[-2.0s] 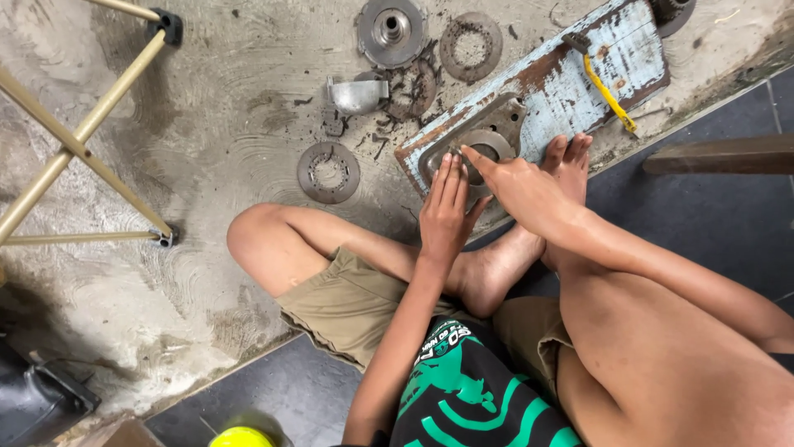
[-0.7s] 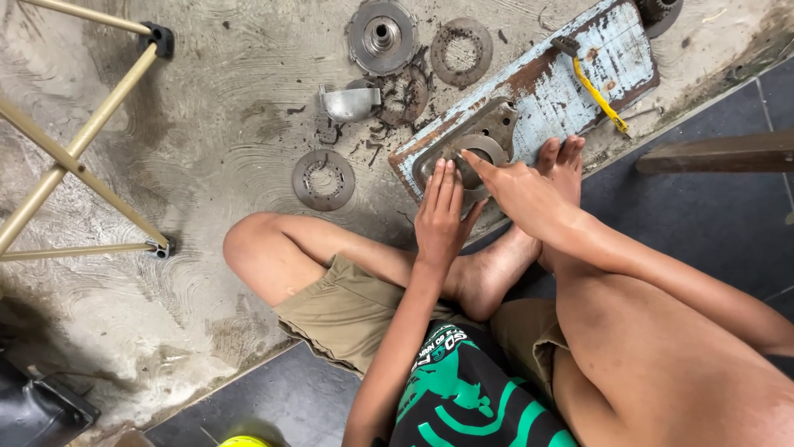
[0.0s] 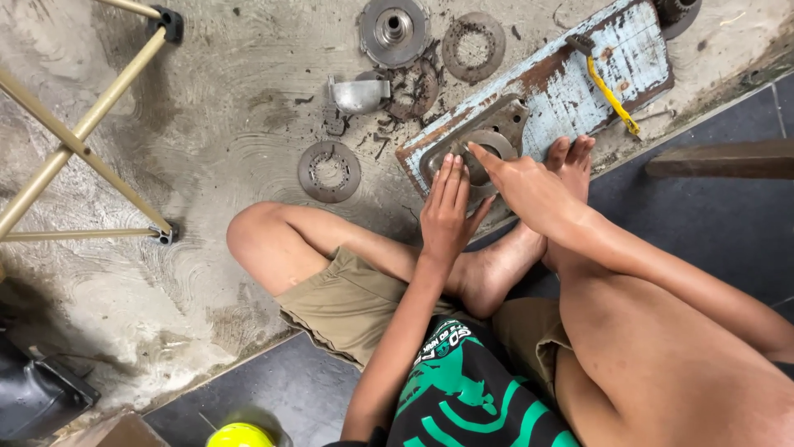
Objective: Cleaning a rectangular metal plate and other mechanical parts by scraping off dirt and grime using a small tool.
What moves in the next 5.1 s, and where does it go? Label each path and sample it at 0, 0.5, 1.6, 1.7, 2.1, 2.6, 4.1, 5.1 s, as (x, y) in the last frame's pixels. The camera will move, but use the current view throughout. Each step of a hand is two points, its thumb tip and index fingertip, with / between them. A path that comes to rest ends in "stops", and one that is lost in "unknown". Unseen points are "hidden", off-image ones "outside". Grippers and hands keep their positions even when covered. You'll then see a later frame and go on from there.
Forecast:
thick metal ring: (486, 158) (485, 159) (486, 164) (488, 162) (483, 158) (465, 168) stops
small yellow-handled scraper: hidden hidden (567, 110) (633, 104) (649, 133) (619, 99) (481, 177) (486, 175)
left hand: (490, 189)/(464, 164) (490, 189)/(463, 164) (491, 190)/(468, 163) (485, 194)/(470, 164) (480, 192)/(474, 181) (492, 190)/(475, 187) (488, 188)/(464, 167) (476, 201)/(465, 166)
right hand: (497, 172)/(475, 148) (495, 174)/(476, 152) (578, 124)/(592, 66) (621, 111)/(669, 64) (641, 145)/(677, 103) (615, 111)/(622, 70) (493, 182)/(468, 158) (498, 181)/(475, 157)

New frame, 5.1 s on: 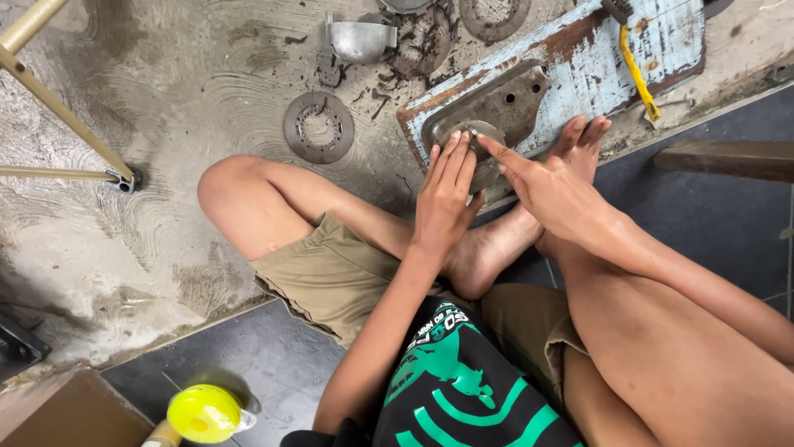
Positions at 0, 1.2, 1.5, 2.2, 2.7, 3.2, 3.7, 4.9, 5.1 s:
thick metal ring: (473, 153) (449, 154) (447, 156) (442, 161) (442, 158) (444, 159) (447, 155) (457, 139) (468, 128)
small yellow-handled scraper: (496, 159) (505, 158) (504, 158) (500, 156) (497, 154) (501, 154) (499, 154) (587, 83) (580, 78)
left hand: (479, 187)/(473, 147) (468, 172)/(475, 135) (471, 174)/(474, 138) (484, 163)/(471, 135) (480, 157)/(470, 135) (477, 155)/(469, 133) (480, 156)/(472, 134) (488, 140)/(455, 99) (499, 129)/(468, 87)
right hand: (509, 167)/(486, 138) (517, 171)/(499, 151) (512, 164)/(494, 145) (511, 161)/(493, 148) (508, 159)/(488, 146) (512, 161)/(491, 148) (508, 159)/(494, 131) (576, 115)/(616, 61) (567, 108)/(610, 58)

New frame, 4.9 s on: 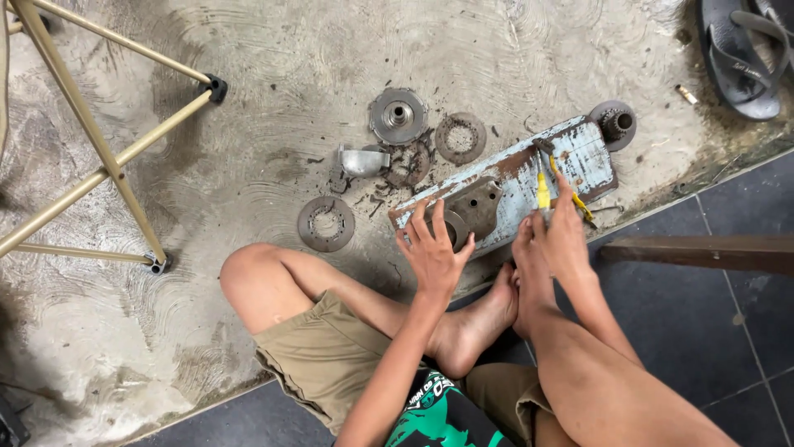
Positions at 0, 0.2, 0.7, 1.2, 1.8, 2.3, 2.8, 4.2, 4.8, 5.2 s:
small yellow-handled scraper: (542, 190) (536, 186) (549, 184) (561, 185) (561, 184) (565, 182) (515, 214) (507, 247) (498, 236) (499, 238)
left hand: (469, 232)/(441, 201) (478, 224)/(450, 192) (520, 281)/(506, 246) (524, 287)/(543, 268) (528, 301)/(533, 282) (521, 300)/(528, 274) (470, 256)/(409, 224) (474, 256)/(446, 200) (467, 260)/(451, 198) (468, 260)/(452, 199)
right hand: (537, 214)/(561, 176) (530, 208)/(557, 172) (540, 203)/(573, 173) (552, 201)/(579, 172) (554, 199)/(580, 171) (557, 199)/(581, 170) (518, 218)/(513, 233) (504, 250)/(491, 234) (497, 243)/(484, 230) (499, 242)/(485, 232)

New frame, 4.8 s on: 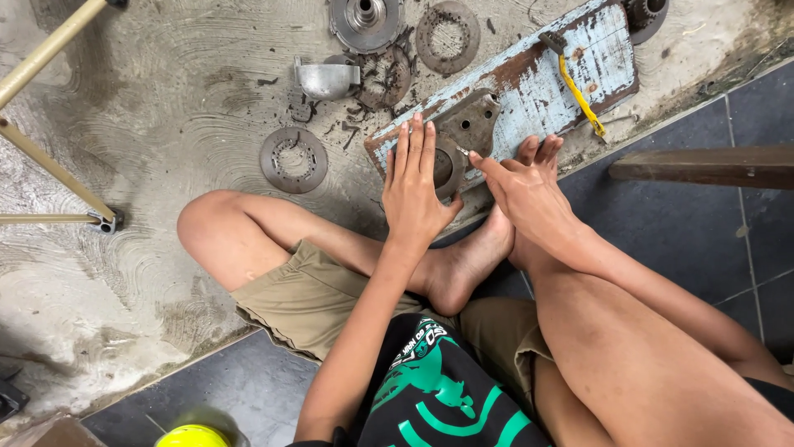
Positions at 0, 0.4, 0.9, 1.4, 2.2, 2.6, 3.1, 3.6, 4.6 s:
right hand: (485, 175)/(470, 160) (487, 173)/(471, 162) (489, 173)/(473, 160) (490, 173)/(476, 164) (490, 170)/(481, 167) (491, 170)/(482, 167) (498, 177)/(489, 171) (495, 177)/(479, 168) (492, 172)/(478, 162)

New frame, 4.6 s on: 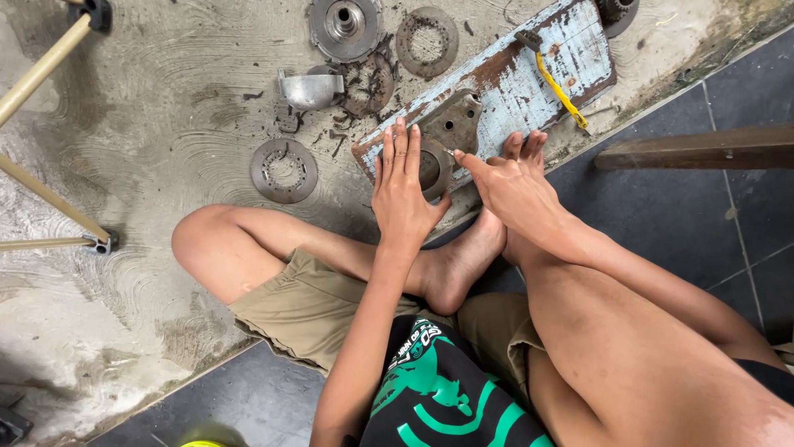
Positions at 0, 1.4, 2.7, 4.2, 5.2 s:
thick metal ring: (422, 169) (422, 170) (420, 169) (398, 166) (360, 207)
small yellow-handled scraper: (473, 164) (462, 156) (458, 154) (582, 134) (541, 227)
left hand: (443, 192)/(416, 125) (442, 192)/(417, 125) (443, 194)/(399, 121) (436, 187)/(354, 123) (402, 226)/(335, 175)
right hand: (474, 167)/(460, 159) (465, 161)/(458, 161) (459, 159)/(458, 163) (570, 128)/(600, 93) (449, 183)/(436, 111)

